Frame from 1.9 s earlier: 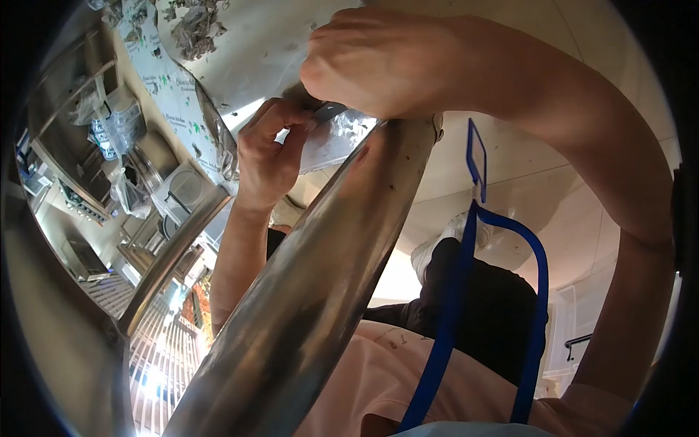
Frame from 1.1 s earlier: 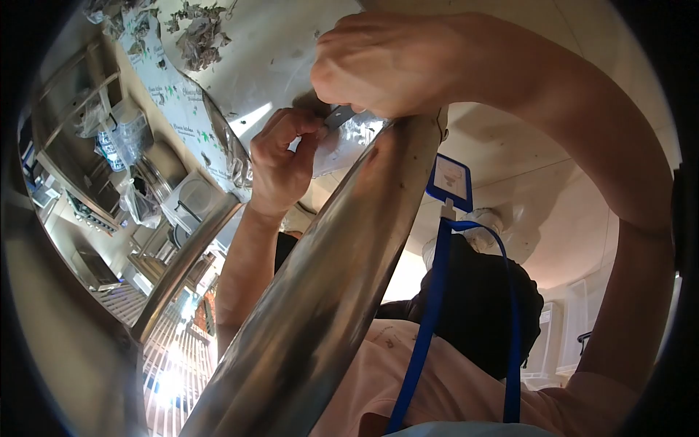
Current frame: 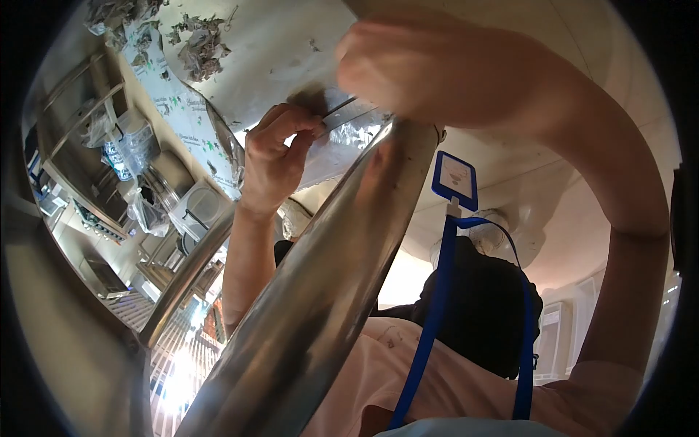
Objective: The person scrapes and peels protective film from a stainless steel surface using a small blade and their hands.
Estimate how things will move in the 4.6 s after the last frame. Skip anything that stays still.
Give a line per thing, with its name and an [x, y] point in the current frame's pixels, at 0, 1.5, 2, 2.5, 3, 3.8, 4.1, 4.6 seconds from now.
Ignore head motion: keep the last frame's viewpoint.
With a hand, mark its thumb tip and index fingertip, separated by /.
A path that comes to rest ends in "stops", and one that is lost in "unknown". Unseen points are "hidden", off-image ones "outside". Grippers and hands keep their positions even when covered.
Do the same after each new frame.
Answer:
small silver utility blade: [340, 107] [349, 110] [357, 115] [354, 117] [340, 119] stops
left hand: [307, 128]/[314, 124] [328, 122]/[330, 115] [335, 124]/[333, 118] [334, 128]/[332, 124] [321, 129]/[318, 127] [323, 128]/[319, 126] [324, 127]/[322, 121] [328, 129]/[326, 124]
right hand: [379, 84]/[384, 82] [360, 87]/[370, 82] [375, 94]/[376, 90] [361, 101]/[371, 94] [342, 101]/[352, 89] [341, 91]/[352, 84] [344, 90]/[350, 77] [355, 97]/[363, 87]

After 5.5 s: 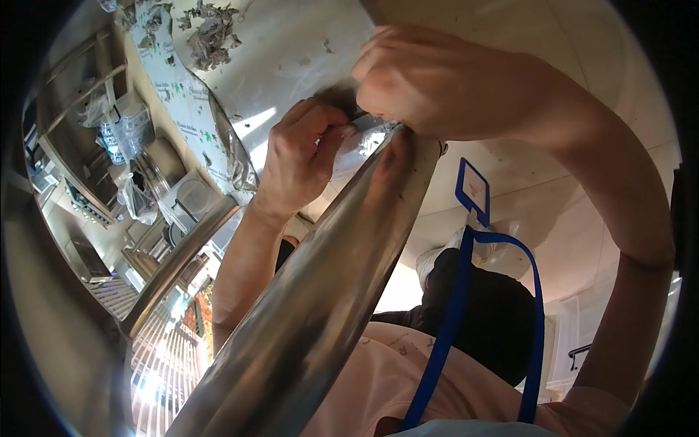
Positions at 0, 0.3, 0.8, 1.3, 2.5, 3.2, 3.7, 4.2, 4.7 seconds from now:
small silver utility blade: [366, 122] [371, 127] [369, 120] [353, 120] hidden [330, 130] [330, 130] [335, 120] [382, 197]
left hand: [341, 129]/[341, 123] [345, 136]/[346, 133] [341, 127]/[343, 123] [331, 131]/[330, 128] [433, 135]/[453, 107] [422, 136]/[429, 130] [221, 56]/[217, 49] [328, 108]/[310, 75] [381, 161]/[373, 125]
right hand: [394, 102]/[385, 98] [394, 107]/[391, 104] [400, 101]/[418, 105] [364, 98]/[366, 97] [546, 121]/[504, 101] [543, 118]/[505, 124] [540, 151]/[536, 136] [394, 202]/[393, 195] [391, 211]/[383, 204]

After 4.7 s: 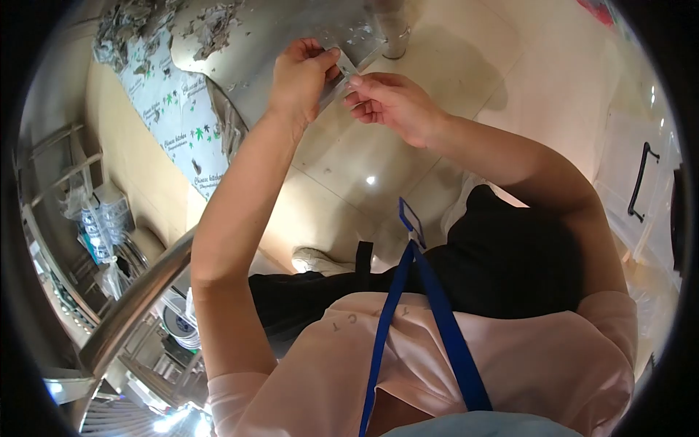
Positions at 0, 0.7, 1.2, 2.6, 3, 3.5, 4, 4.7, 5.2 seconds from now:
small silver utility blade: [345, 64] [369, 66] [372, 69] [367, 68] [373, 69] [375, 67] [371, 66] [373, 57] [369, 56]
left hand: [337, 49]/[326, 42] [356, 33]/[356, 45] [357, 36]/[363, 48] [352, 35]/[358, 46] [355, 43]/[350, 47] [356, 36]/[345, 42] [361, 39]/[354, 48] [357, 21]/[358, 37] [356, 19]/[352, 34]
right hand: [356, 76]/[351, 89] [383, 83]/[375, 92] [385, 84]/[377, 95] [380, 82]/[374, 92] [388, 83]/[381, 92] [390, 86]/[382, 95] [385, 83]/[378, 91] [383, 71]/[376, 81] [378, 72]/[372, 82]

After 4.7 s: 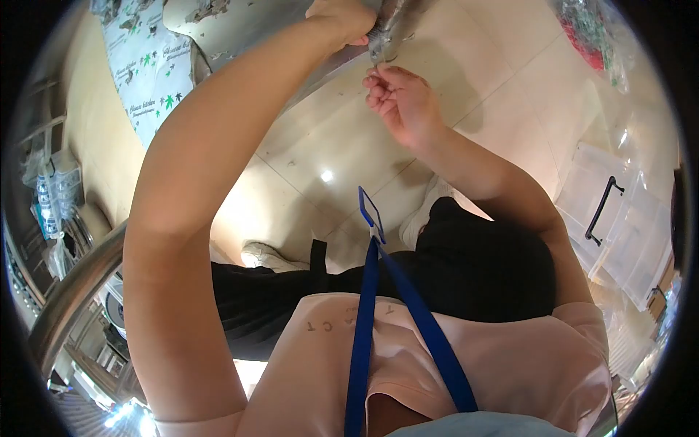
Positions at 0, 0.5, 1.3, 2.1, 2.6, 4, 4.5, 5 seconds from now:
small silver utility blade: [376, 52] [372, 50] [374, 117] [364, 67] [369, 70] [383, 67] stops
left hand: [365, 15]/[360, 31] [364, 14]/[354, 27] [286, 4]/outside [349, 40]/[332, 31] [345, 44]/[332, 37] [367, 32]/[356, 27] [361, 34]/[359, 34] [367, 35]/[354, 32]
right hand: [380, 69]/[371, 77] [376, 68]/[367, 77] [396, 146]/[397, 157] [377, 88]/[371, 97] [386, 90]/[382, 100] [394, 83]/[384, 94] [397, 85]/[389, 96] [395, 85]/[392, 92]

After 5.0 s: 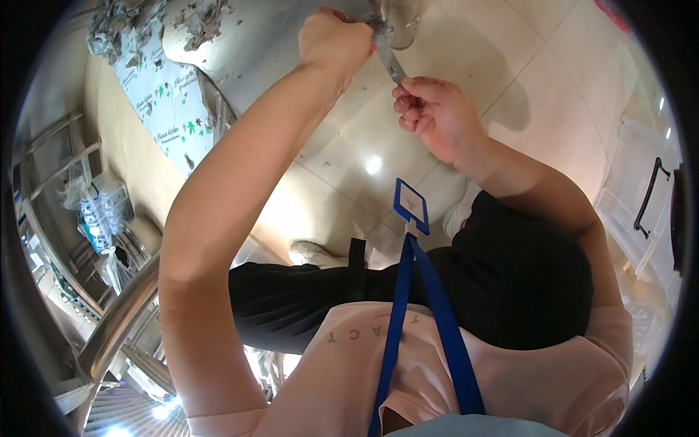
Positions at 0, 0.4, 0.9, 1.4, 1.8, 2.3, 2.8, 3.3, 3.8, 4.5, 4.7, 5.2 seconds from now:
small silver utility blade: [389, 59] [384, 83] [413, 84] [379, 70] [380, 60] [385, 64] [362, 68] [370, 104] [409, 118] [379, 37] stops
left hand: [366, 28]/[353, 27] [310, 26]/[304, 28] [269, 59]/[235, 50] [266, 39]/[266, 34] [348, 32]/[321, 29] [350, 35]/[330, 32] [322, 79]/[313, 65] [309, 163]/[314, 165] [395, 132]/[391, 119] [266, 74]/[254, 67] [288, 81]/[279, 69] [320, 103]/[316, 86]
right hand: [406, 81]/[403, 89] [415, 113]/[414, 128] [440, 112]/[440, 126] [405, 84]/[406, 102] [405, 73]/[400, 87] [410, 84]/[406, 98] [411, 68]/[403, 77] [380, 87]/[384, 85] [427, 95]/[430, 98] [388, 46]/[381, 44] [386, 51]/[381, 48] [382, 47]/[381, 47]

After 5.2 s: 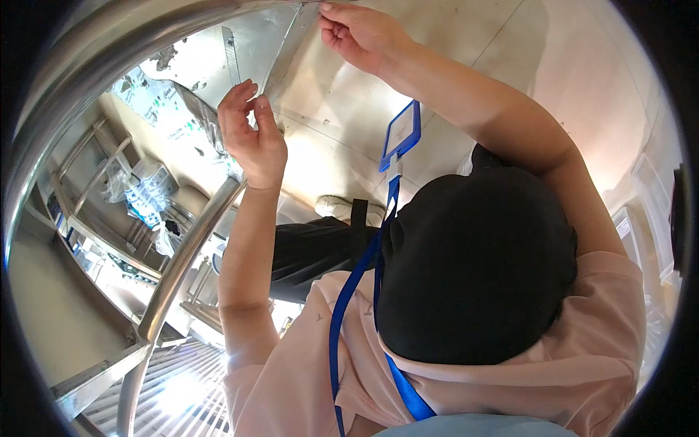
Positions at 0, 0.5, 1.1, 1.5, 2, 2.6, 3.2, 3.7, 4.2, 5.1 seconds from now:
left hand: [260, 99]/[252, 86] [275, 96]/[272, 85] [285, 95]/[281, 85] [288, 86]/[283, 72] [297, 89]/[293, 78] [290, 83]/[286, 72] [299, 79]/[295, 69] [303, 77]/[300, 66] [300, 64]/[293, 50] [278, 74]/[278, 63]

